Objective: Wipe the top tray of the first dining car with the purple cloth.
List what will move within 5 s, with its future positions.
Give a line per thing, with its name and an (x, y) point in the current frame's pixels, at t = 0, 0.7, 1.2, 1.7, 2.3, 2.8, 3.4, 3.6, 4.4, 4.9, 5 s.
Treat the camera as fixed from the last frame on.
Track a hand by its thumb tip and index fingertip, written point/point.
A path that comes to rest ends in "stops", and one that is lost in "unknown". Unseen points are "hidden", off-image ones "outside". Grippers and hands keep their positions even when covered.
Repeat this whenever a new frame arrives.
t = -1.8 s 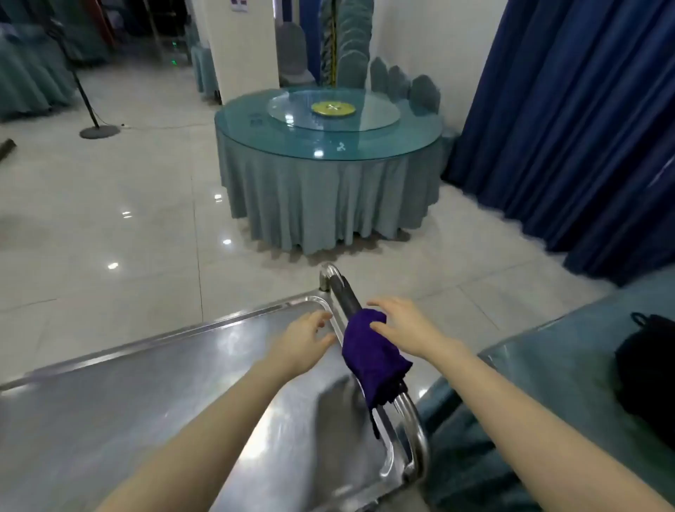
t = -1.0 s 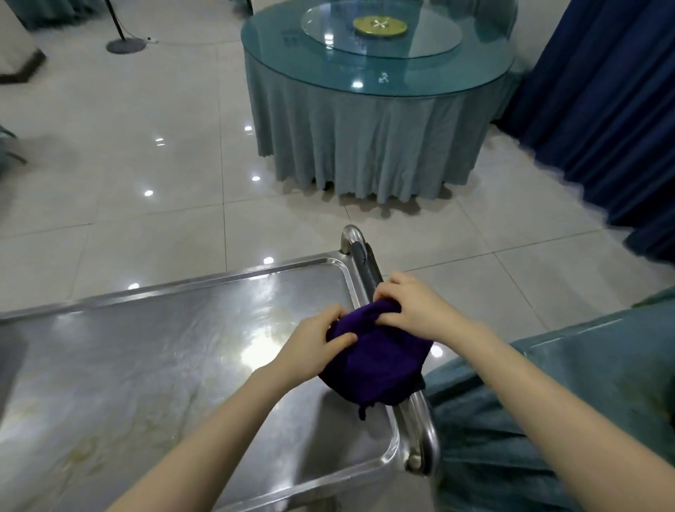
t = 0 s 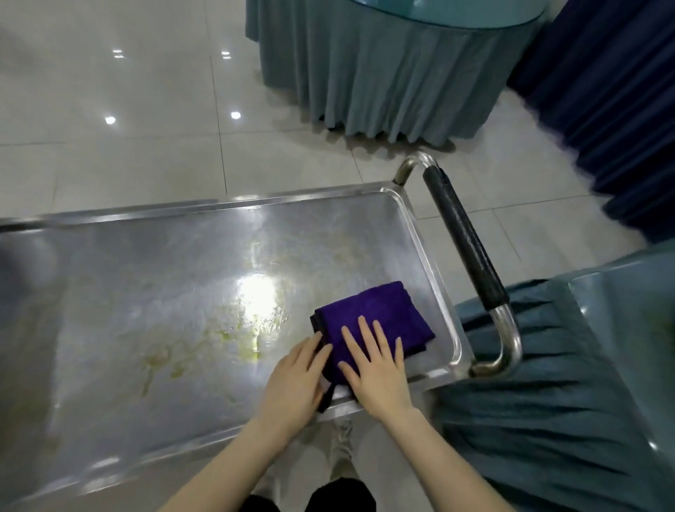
purple cloth: (371, 329) (369, 269) (398, 321) (377, 253) (361, 213) (391, 351) (300, 235) (310, 313) (278, 282) (247, 255) (241, 231)
left hand: (323, 390)/(327, 352) (317, 394)/(323, 356) (332, 352)/(335, 323) (326, 345)/(334, 324) (329, 339)/(330, 330) (328, 336)/(319, 347) (261, 389)/(261, 362) (250, 409)/(248, 388) (235, 419)/(238, 400) (239, 424)/(241, 404) (239, 425)/(242, 406)
right hand: (342, 363)/(347, 326) (344, 282)/(346, 249) (374, 336)/(375, 300) (351, 266)/(356, 238) (334, 219)/(343, 198) (378, 383)/(369, 345) (272, 250)/(274, 220) (288, 343)/(276, 304) (256, 301)/(253, 265) (223, 270)/(223, 240) (214, 244)/(220, 216)

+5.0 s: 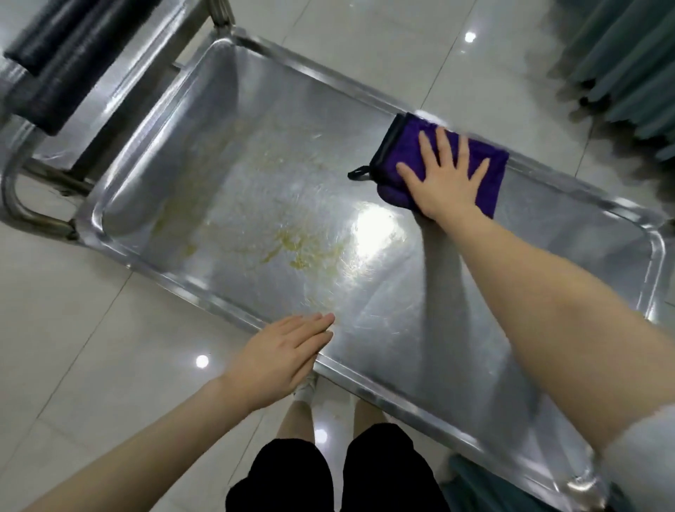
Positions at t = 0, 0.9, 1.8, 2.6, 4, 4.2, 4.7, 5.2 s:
purple cloth: (440, 169) (377, 266) (296, 286) (318, 196) (252, 204) (282, 121) (195, 198) (202, 150)
left hand: (319, 352)/(330, 335) (310, 355)/(325, 338) (199, 299)/(211, 290) (198, 303)/(203, 299) (132, 171)/(147, 164) (129, 159)/(143, 139) (123, 70)/(144, 55) (116, 61)/(140, 51)
right hand: (402, 165)/(424, 137) (341, 284)/(348, 238) (259, 293)/(277, 252) (283, 195)/(305, 162) (212, 218)/(227, 182) (242, 113)/(273, 90) (157, 209)/(175, 173) (165, 152)/(191, 120)

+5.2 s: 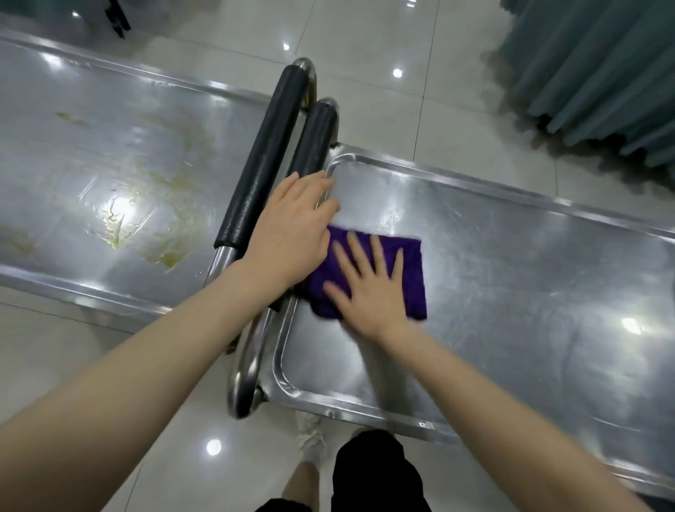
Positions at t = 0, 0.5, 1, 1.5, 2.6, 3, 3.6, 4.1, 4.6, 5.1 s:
purple cloth: (364, 273) (376, 196) (340, 356) (463, 374) (435, 383) (599, 403) outside outside (598, 332) outside
left hand: (318, 222)/(329, 204) (315, 227)/(327, 212) (316, 223)/(323, 213) (323, 364)/(336, 349) (369, 381)/(356, 347) (476, 403)/(480, 362) (619, 411)/(603, 375) (589, 381)/(575, 352) (569, 325)/(563, 300) (585, 324)/(578, 289)
right hand: (328, 284)/(339, 245) (341, 192)/(360, 166) (301, 367)/(317, 320) (433, 358)/(465, 330) (412, 388)/(429, 346) (564, 390)/(597, 367) outside outside (580, 338)/(585, 301) (655, 273)/outside

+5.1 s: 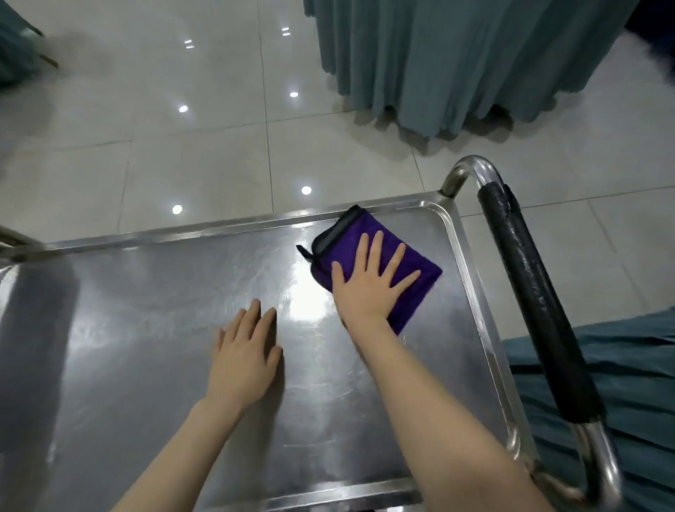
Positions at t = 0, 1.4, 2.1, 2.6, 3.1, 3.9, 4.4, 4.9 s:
purple cloth: (372, 269) (283, 258) (139, 268) (18, 303) (36, 299) (289, 341) (147, 403) (235, 473)
left hand: (277, 342)/(269, 306) (41, 369)/(41, 349) outside outside outside (247, 352)/(253, 313) (104, 464)/(88, 426) outside/(183, 499)
right hand: (336, 261)/(368, 236) (246, 255)/(284, 233) (109, 280)/(145, 246) outside (2, 320)/(23, 279) (267, 359)/(289, 314) (113, 439)/(109, 390) outside/(206, 453)

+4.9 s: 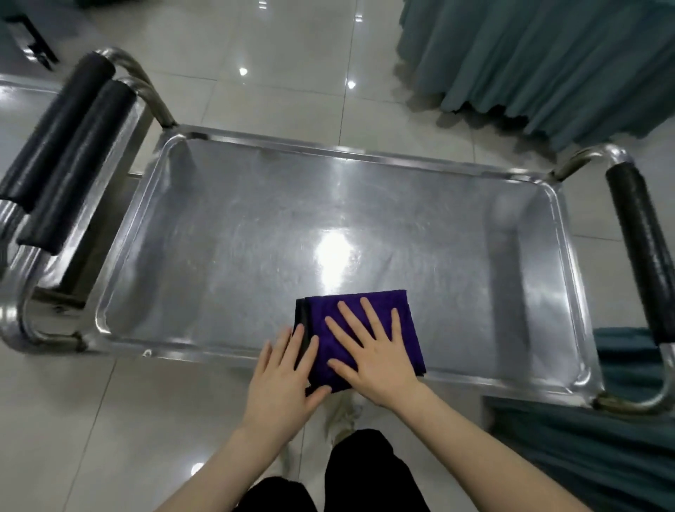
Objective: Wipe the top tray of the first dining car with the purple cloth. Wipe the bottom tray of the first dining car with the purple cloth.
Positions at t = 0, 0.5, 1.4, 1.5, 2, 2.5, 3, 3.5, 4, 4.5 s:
purple cloth: (358, 338) (337, 363) (327, 435) (320, 420) (318, 351) (317, 361) (263, 321) (237, 337) (222, 333) (232, 305)
left hand: (324, 398)/(312, 346) (297, 386)/(292, 365) (299, 431)/(305, 419) (298, 405)/(303, 392) (296, 336)/(298, 328) (231, 348)/(228, 336) (209, 343)/(202, 326) (192, 351)/(186, 333) (189, 350)/(187, 329) (195, 337)/(194, 322)
right hand: (332, 361)/(333, 319) (321, 376)/(329, 334) (348, 424)/(346, 411) (340, 403)/(339, 388) (329, 336)/(324, 321) (301, 365)/(297, 340) (243, 325)/(239, 306) (226, 346)/(219, 323) (203, 342)/(193, 323) (213, 314)/(208, 294)

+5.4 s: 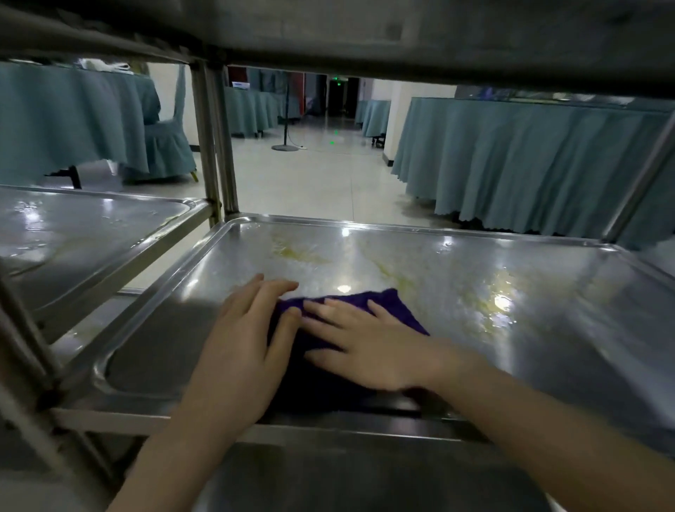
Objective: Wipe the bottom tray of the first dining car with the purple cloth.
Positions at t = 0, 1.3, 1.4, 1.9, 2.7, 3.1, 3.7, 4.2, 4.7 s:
purple cloth: (343, 346) (426, 296) (425, 295) (463, 301) (514, 321) (535, 308) (585, 324) (662, 383) (611, 313)
left hand: (294, 310)/(301, 281) (334, 298)/(338, 279) (332, 299)/(336, 280) (399, 319)/(405, 295) (464, 373)/(451, 325) (477, 374)/(462, 324) (570, 367)/(535, 335) (561, 351)/(527, 355) (596, 381)/(533, 357)
right hand: (304, 346)/(288, 306) (399, 290)/(396, 268) (396, 292)/(392, 269) (441, 295)/(432, 274) (502, 326)/(480, 300) (515, 306)/(501, 285) (570, 327)/(544, 302) (656, 401)/(616, 347) (589, 317)/(574, 293)

